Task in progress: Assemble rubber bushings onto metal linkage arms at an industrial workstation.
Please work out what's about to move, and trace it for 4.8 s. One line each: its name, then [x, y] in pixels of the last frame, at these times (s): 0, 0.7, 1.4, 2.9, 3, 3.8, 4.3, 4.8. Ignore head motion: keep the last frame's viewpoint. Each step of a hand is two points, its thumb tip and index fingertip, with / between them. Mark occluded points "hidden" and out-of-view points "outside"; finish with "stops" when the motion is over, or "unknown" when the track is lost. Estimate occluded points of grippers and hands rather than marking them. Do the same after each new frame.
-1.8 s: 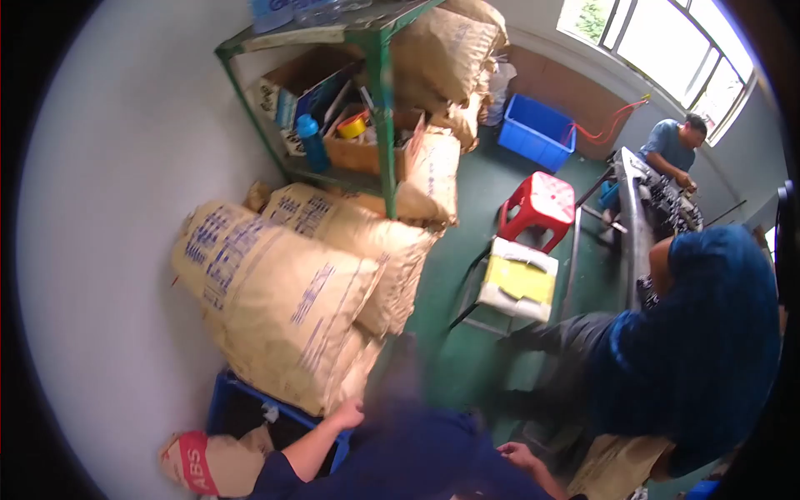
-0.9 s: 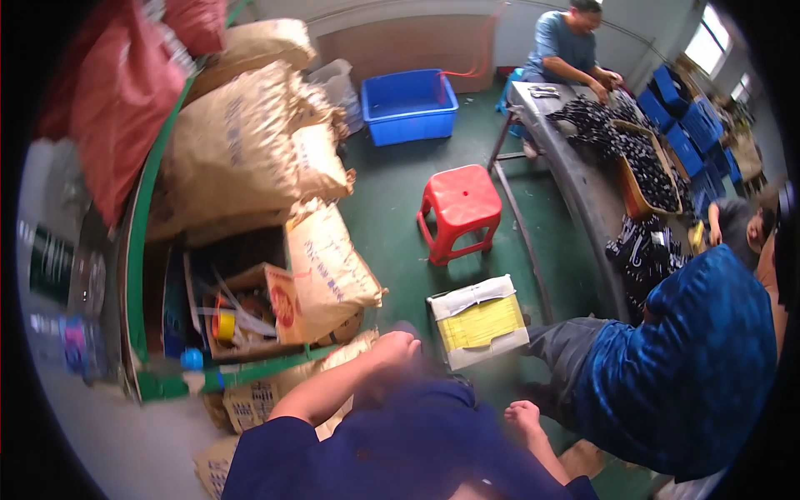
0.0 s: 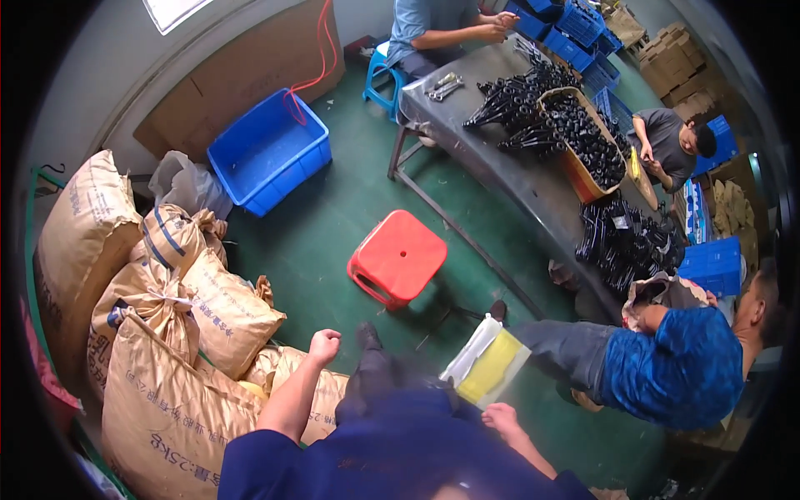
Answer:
bunch of bare black wire linkage arms: hidden hidden hidden hidden [593, 203] [593, 203] [590, 225] [571, 224]
left hand: [335, 342]/[340, 341] [301, 312]/[302, 310] [453, 189]/[448, 187] [496, 163]/[495, 160] [496, 163]/[495, 161] [492, 161]/[493, 159] [488, 165]/[493, 162] [488, 166]/[494, 164]
right hand: [489, 410]/[487, 407] [498, 291]/[497, 289] [535, 187]/[537, 188] [556, 197]/[556, 198] [555, 206]/[556, 207] [585, 221]/[591, 219] [600, 235]/[605, 243] [584, 231]/[579, 239]

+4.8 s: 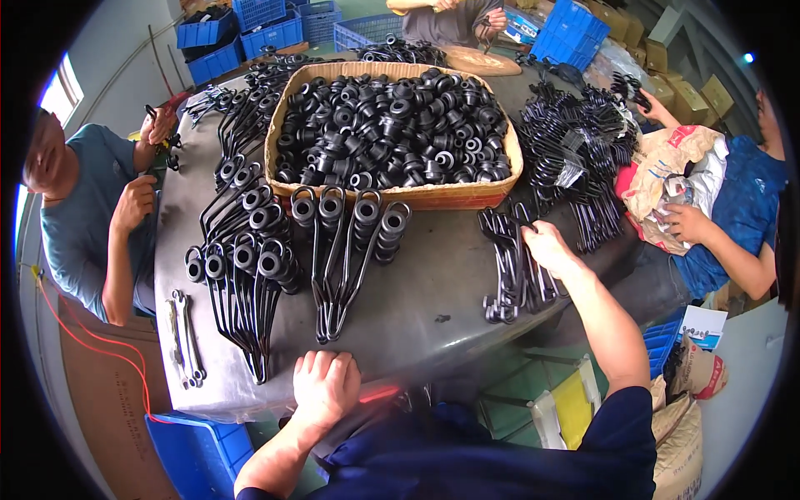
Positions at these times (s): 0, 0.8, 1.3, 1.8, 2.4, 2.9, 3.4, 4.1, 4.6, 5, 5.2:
bunch of bare black wire linkage arms: [515, 265] [516, 263] [523, 221] [523, 227] [523, 230] [514, 242] stops
black V-shaped metal linkage arm: hidden hidden hidden hidden hidden [549, 235] [556, 262] [517, 309] [405, 288] hidden hidden
left hand: [346, 364]/[347, 359] [348, 361]/[349, 357] [346, 361]/[348, 357] [345, 359]/[346, 356] [345, 359]/[346, 355] [346, 358]/[346, 355] [343, 359]/[344, 355] [351, 359]/[351, 351] [413, 292]/[416, 274] [421, 267]/[423, 270] [436, 285]/[435, 289]
right hand: [522, 227]/[524, 239] [531, 242]/[526, 232] [535, 206]/[539, 182] [536, 215]/[543, 196] [534, 218]/[540, 191] [539, 230]/[546, 227] [578, 235]/[575, 240] [538, 268]/[534, 267] [417, 306]/[413, 294] [448, 177]/[444, 153] [432, 175]/[429, 155]

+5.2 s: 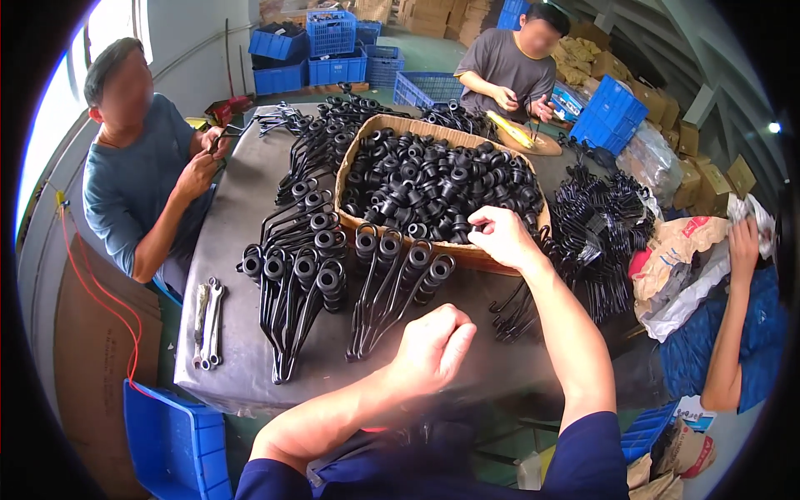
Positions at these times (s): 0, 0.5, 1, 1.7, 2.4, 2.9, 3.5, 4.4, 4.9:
black V-shaped metal linkage arm: hidden hidden hidden hidden hidden hidden hidden [449, 355] [429, 382]
black rubber bushing: [479, 227] [506, 234] hidden hidden hidden hidden hidden hidden [411, 345]
black rubber bushing: hidden hidden hidden hidden hidden hidden [465, 218] [501, 298] [464, 354]
left hand: [468, 325]/[466, 328] [473, 322]/[470, 324] [484, 321]/[477, 325] [471, 325]/[468, 333] [469, 318]/[464, 322] [467, 325]/[463, 334] [473, 332]/[467, 339] [439, 317]/[440, 308] [432, 388]/[429, 380]
right hand: [473, 237]/[473, 220] [508, 238]/[511, 226] [458, 358]/[458, 340] [460, 360]/[457, 338] [491, 319]/[495, 299] [471, 272]/[470, 276] [456, 223]/[465, 204] [517, 292]/[511, 288] [460, 368]/[466, 336]

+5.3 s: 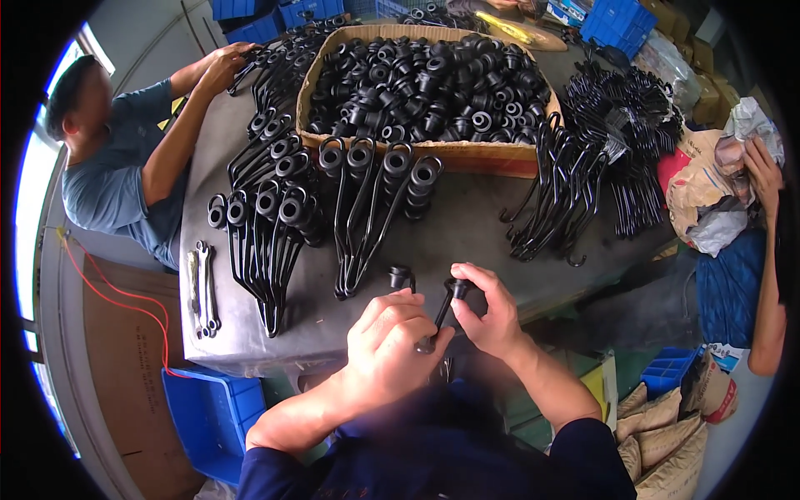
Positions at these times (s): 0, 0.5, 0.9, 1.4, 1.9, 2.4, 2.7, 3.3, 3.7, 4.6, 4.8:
black V-shaped metal linkage arm: [438, 315] [444, 316] [448, 316] [436, 314] [447, 296] [452, 271] [454, 260] [461, 253] stops
black rubber bushing: [400, 276] [402, 282] [401, 282] [391, 280] [423, 239] [456, 198] [470, 180] [461, 189] [453, 197] stops
black rubber bushing: [461, 287] [461, 293] [461, 286] [450, 287] [481, 269] [503, 218] stops
stack of linkage arms with bushings: [375, 200] [375, 200] [375, 200] [375, 200] [375, 200] [375, 200] [375, 200] [375, 200] [380, 203] [471, 181] [583, 87]
left hand: [441, 327]/[430, 326] [446, 333]/[435, 332] [451, 334]/[440, 331] [442, 332]/[431, 328] [457, 374]/[455, 376] [321, 334]/[289, 311] [265, 294]/[235, 262] [290, 277]/[266, 240] [287, 277]/[263, 239] [274, 264]/[265, 240] [272, 264]/[266, 244]
right hand: [457, 301]/[463, 267] [459, 306]/[459, 277] [479, 289]/[485, 247] [464, 225]/[460, 218] [488, 296]/[462, 299] [481, 251]/[469, 251] [481, 249]/[470, 247] [434, 261]/[448, 217] [366, 245]/[375, 232] [486, 276]/[459, 251] [576, 143]/[554, 131]

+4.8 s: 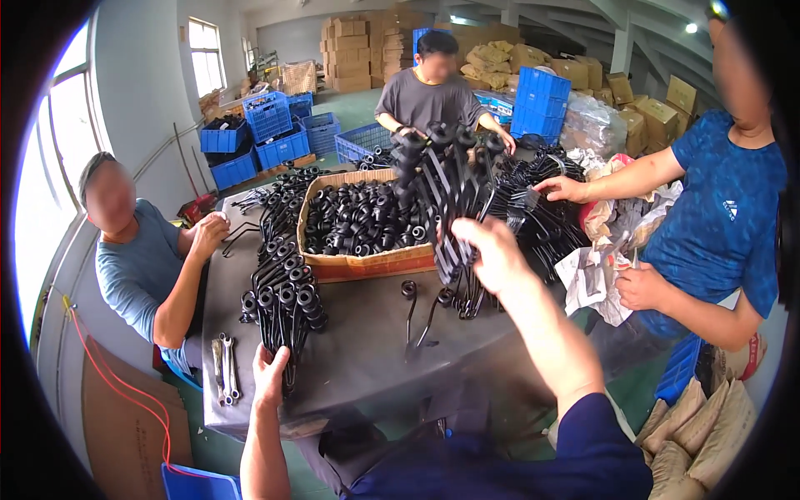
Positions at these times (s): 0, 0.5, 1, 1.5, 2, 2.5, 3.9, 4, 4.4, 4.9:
stack of linkage arms with bushings: [450, 194] [483, 136] [450, 156] [448, 167] hidden hidden [442, 164] stops
stack of linkage arms with bushings: [284, 320] [281, 326] [274, 374] [278, 364] [291, 312] [286, 321] [479, 125] [484, 128] [488, 145] [490, 164]
left hand: [285, 350]/[279, 338] [285, 371]/[271, 349] [284, 417]/[266, 411] [290, 413]/[279, 416] [305, 367]/[280, 346] [311, 357]/[283, 340] [348, 365]/[328, 333] stops
right hand: [457, 225]/[447, 223] [480, 148]/[479, 152] [453, 160]/[453, 163] [456, 184]/[461, 190] [426, 140]/[427, 139] [319, 375]/[318, 362] [483, 143]/[479, 146] [484, 139]/[483, 141] [482, 153]/[483, 154] [482, 180]/[483, 181]

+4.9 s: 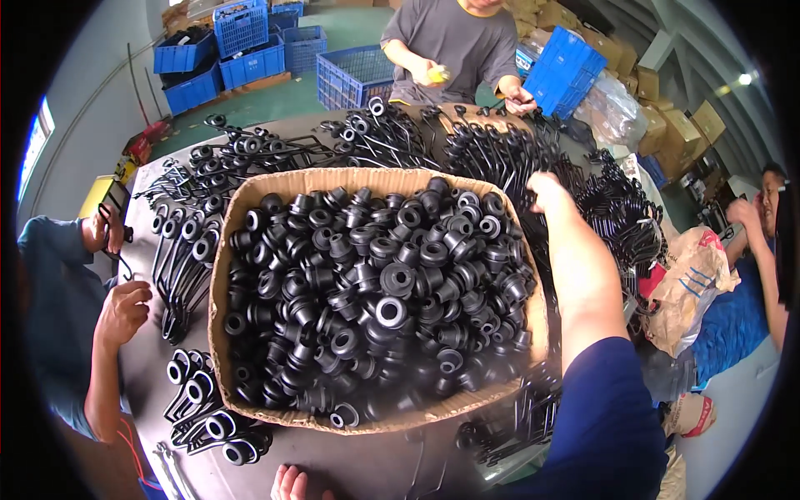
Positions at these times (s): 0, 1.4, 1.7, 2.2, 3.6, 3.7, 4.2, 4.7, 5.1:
black V-shaped metal linkage arm: hidden [435, 464] [405, 483] [423, 459] [241, 494] stops
black rubber bushing: hidden [412, 428] [396, 444] [405, 419] [215, 456] stops
black rubber bushing: [471, 435] [462, 432] [449, 452] [462, 416] [263, 474] stops
black V-shaped metal linkage arm: hidden hidden [552, 414] [553, 434] outside hidden hidden hidden hidden
black rubber bushing: hidden hidden hidden hidden hidden hidden hidden [402, 473] [381, 481]
left hand: [323, 494]/[299, 473] [442, 474]/[410, 441] [406, 492]/[374, 468] [430, 468]/[396, 440] outside outside outside outside outside
right hand: [525, 182]/[524, 181] [554, 404]/[564, 384] [555, 405]/[572, 385] [549, 438]/[568, 423] outside [395, 476]/[380, 466] [374, 372]/[377, 363] [417, 468]/[400, 459] [382, 488]/[371, 475]

